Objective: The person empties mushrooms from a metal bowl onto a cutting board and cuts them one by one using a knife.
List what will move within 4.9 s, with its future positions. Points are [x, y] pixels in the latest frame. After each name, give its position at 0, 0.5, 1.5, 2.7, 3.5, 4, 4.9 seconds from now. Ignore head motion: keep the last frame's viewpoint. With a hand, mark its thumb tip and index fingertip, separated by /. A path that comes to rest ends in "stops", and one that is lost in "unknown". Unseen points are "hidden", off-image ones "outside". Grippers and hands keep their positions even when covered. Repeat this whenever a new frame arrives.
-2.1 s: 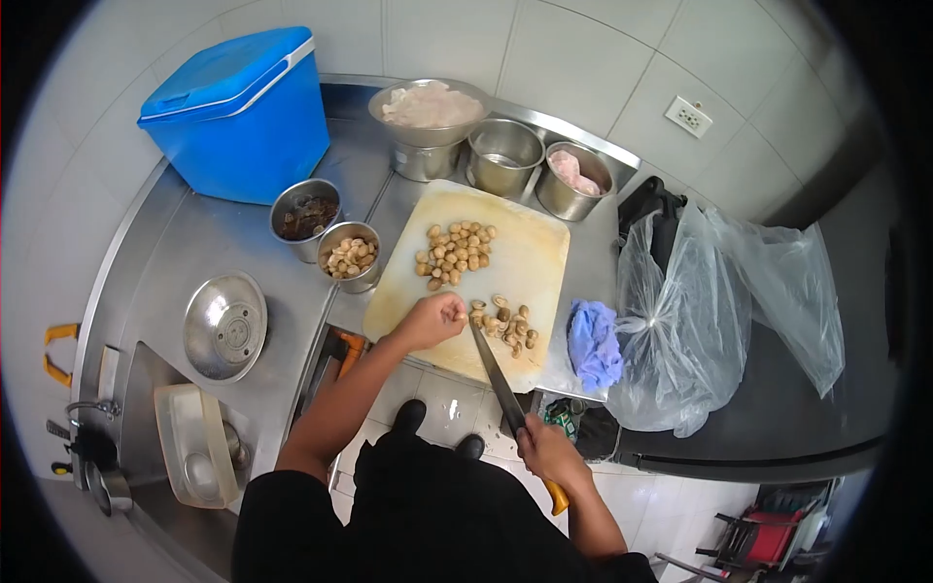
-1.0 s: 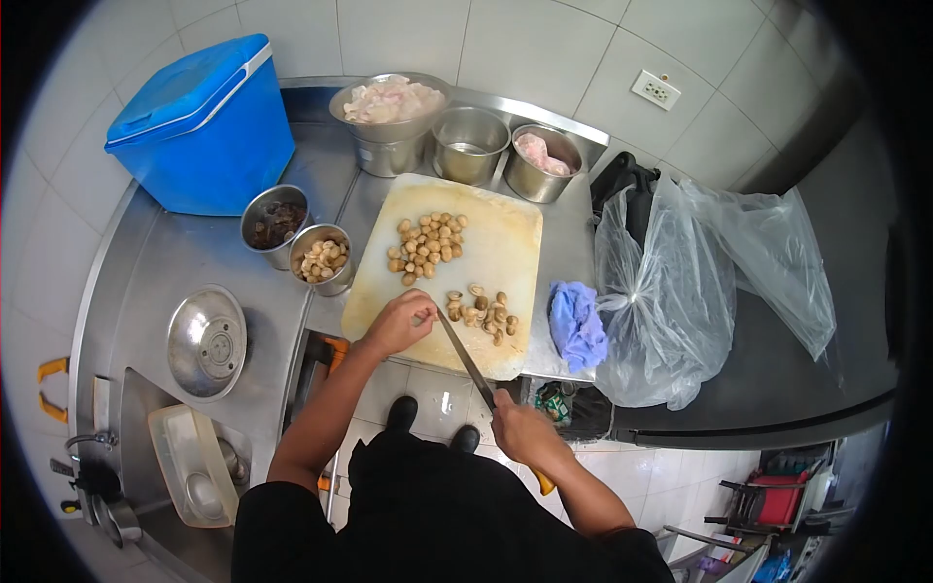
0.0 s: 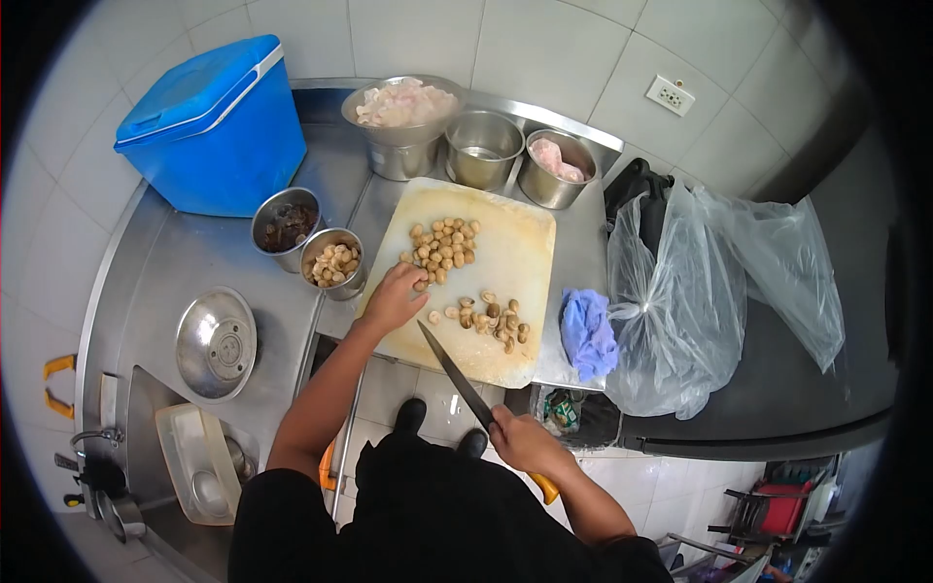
knife with yellow handle: [485, 414] [510, 396] [510, 411] [507, 408] [511, 410] [505, 398] [504, 408]
small brown mushroom: [420, 284] [454, 317] [458, 321] hidden hidden hidden hidden
small brown mushroom: hidden hidden hidden [447, 264] [451, 318] [452, 318] hidden
left hand: [423, 292]/[423, 279] [458, 326]/[453, 315] [457, 329]/[458, 322] [437, 285]/[441, 282] [448, 328]/[452, 319] [451, 324]/[452, 318] [430, 305]/[431, 294]
right hand: [492, 431]/[498, 423] [515, 408]/[521, 402] [514, 427]/[523, 420] [513, 424]/[522, 421] [517, 425]/[526, 420] [512, 413]/[519, 409] [510, 424]/[517, 420]

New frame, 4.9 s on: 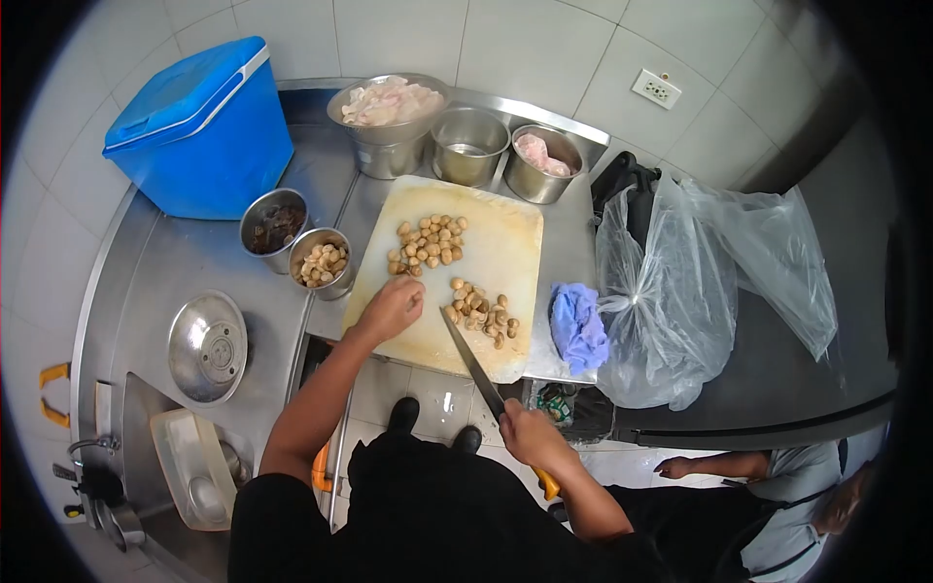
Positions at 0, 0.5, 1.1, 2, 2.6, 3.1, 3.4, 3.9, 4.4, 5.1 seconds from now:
knife with yellow handle: [496, 404] [495, 405] [489, 406] [495, 402] [500, 407] [499, 411] [497, 416] [488, 408] [508, 423] [491, 416]
small brown mushroom: [414, 287] [434, 318] [433, 320] [442, 293] hidden hidden hidden hidden hidden hidden
small brown mushroom: hidden hidden hidden hidden [425, 282] [425, 282] [425, 282] [425, 282] [425, 282] [459, 284]
left hand: [418, 302]/[419, 291] [431, 324]/[431, 320] [431, 322]/[431, 318] [435, 258]/[439, 245] [434, 325]/[435, 316] [439, 326]/[441, 319] [438, 328]/[437, 320] [438, 326]/[438, 319] [419, 310]/[424, 301] [457, 291]/[458, 283]
right hand: [502, 419]/[509, 415] [504, 424]/[512, 418] [498, 421]/[504, 416] [501, 416]/[506, 413] [504, 419]/[512, 417] [505, 424]/[511, 416] [504, 431]/[511, 421] [493, 417]/[498, 412] [514, 439]/[521, 432] [499, 432]/[504, 424]

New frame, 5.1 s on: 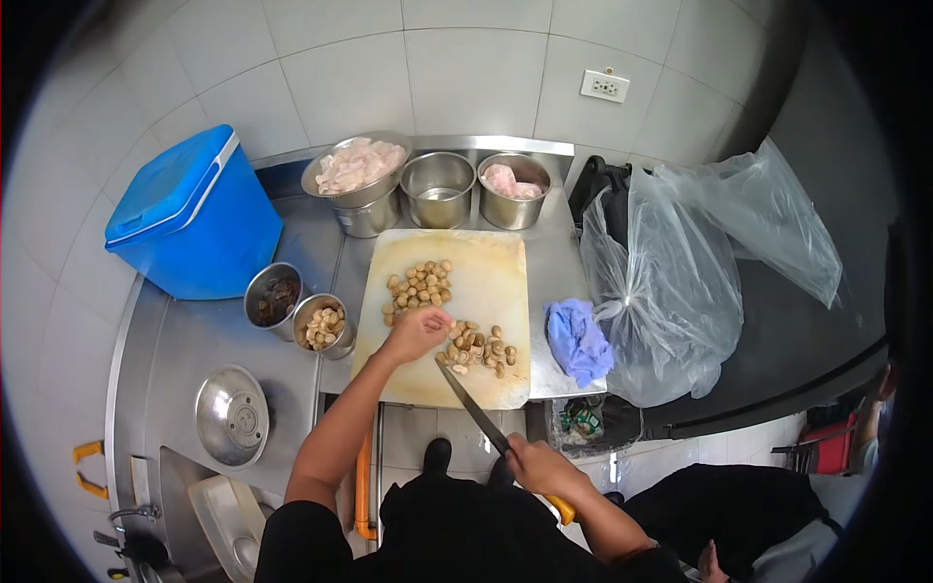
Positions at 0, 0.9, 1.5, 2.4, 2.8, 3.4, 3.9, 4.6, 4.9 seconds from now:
small brown mushroom: hidden [432, 318] [432, 362] [437, 364] [436, 365] [434, 365] hidden hidden hidden
left hand: [449, 331]/[449, 323] [432, 324]/[433, 317] [426, 369]/[427, 359] [433, 366]/[431, 363] [431, 366]/[431, 363] [421, 313]/[425, 305] [422, 321]/[429, 313] [432, 364]/[433, 358] [432, 364]/[432, 359]

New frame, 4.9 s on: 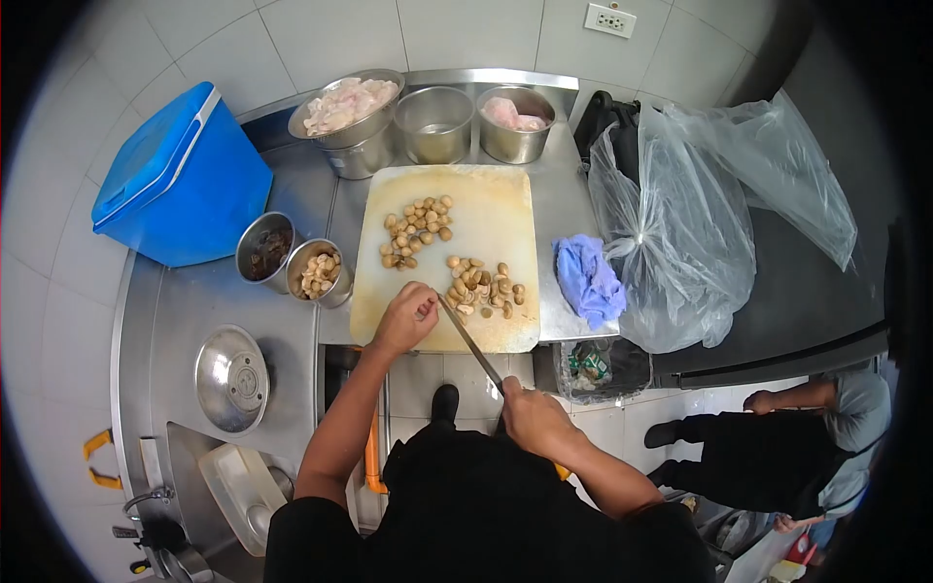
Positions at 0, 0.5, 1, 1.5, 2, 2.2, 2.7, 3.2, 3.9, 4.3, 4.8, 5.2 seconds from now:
small brown mushroom: hidden hidden hidden [426, 235] [387, 304] [384, 307] [429, 303] [430, 302] [428, 300] hidden hidden hidden
small brown mushroom: hidden hidden hidden hidden hidden hidden hidden hidden hidden [415, 245] [423, 295] [425, 300]
left hand: [435, 306]/[434, 300] [427, 301]/[430, 294] [440, 240]/[454, 234] [431, 245]/[429, 231] [393, 308]/[387, 299] [386, 308]/[379, 300] [424, 304]/[423, 300] [424, 302]/[426, 297] [422, 296]/[421, 291] [403, 266]/[414, 263] [422, 307]/[420, 299] [420, 307]/[423, 301]

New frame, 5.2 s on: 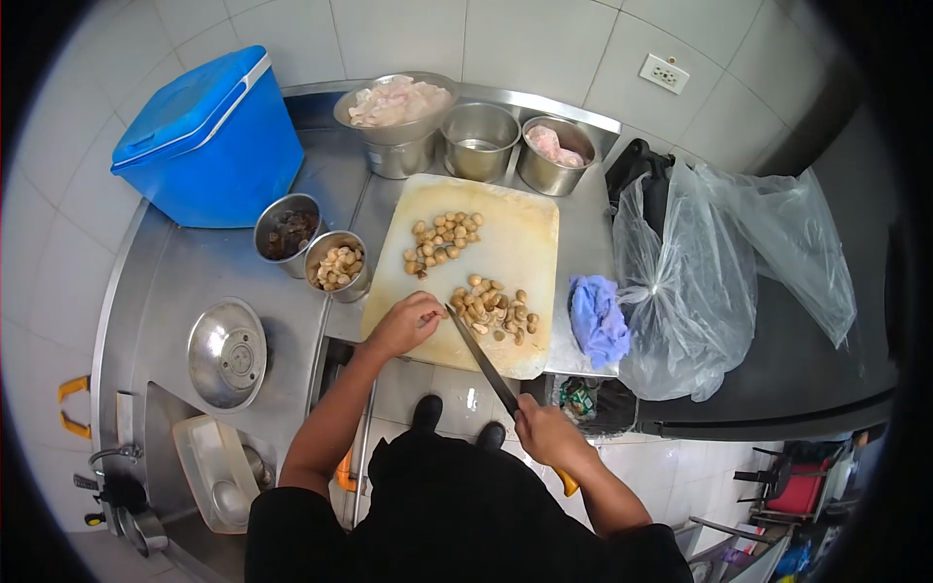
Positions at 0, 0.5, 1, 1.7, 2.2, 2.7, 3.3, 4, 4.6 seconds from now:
small brown mushroom: hidden hidden hidden [416, 268] [435, 311] [449, 327] [448, 327] [446, 324] hidden
small brown mushroom: hidden hidden hidden hidden [437, 276] [437, 276] [437, 276] [437, 276] [431, 303]
left hand: [437, 319]/[441, 314] [437, 320]/[439, 314] [438, 319]/[441, 314] [410, 278]/[417, 260] [424, 315]/[428, 301] [440, 325]/[444, 319] [441, 326]/[443, 319] [430, 310]/[432, 299] [435, 310]/[430, 304]

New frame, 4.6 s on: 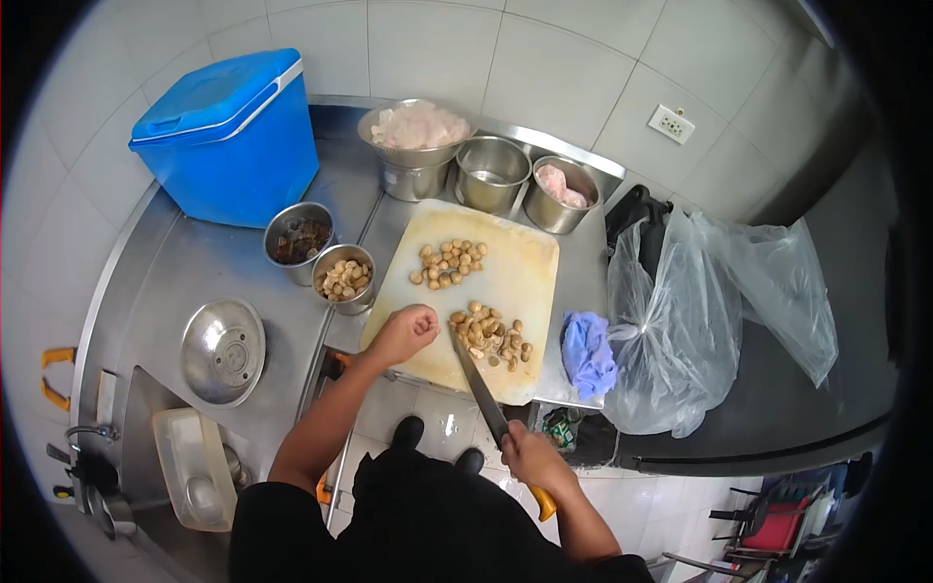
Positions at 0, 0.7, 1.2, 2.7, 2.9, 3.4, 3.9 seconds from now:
left hand: [436, 331]/[432, 325] [424, 339]/[426, 333] [424, 338]/[425, 334] [453, 290]/[456, 274] [447, 287]/[449, 278] [443, 296]/[442, 283] [439, 292]/[438, 279]

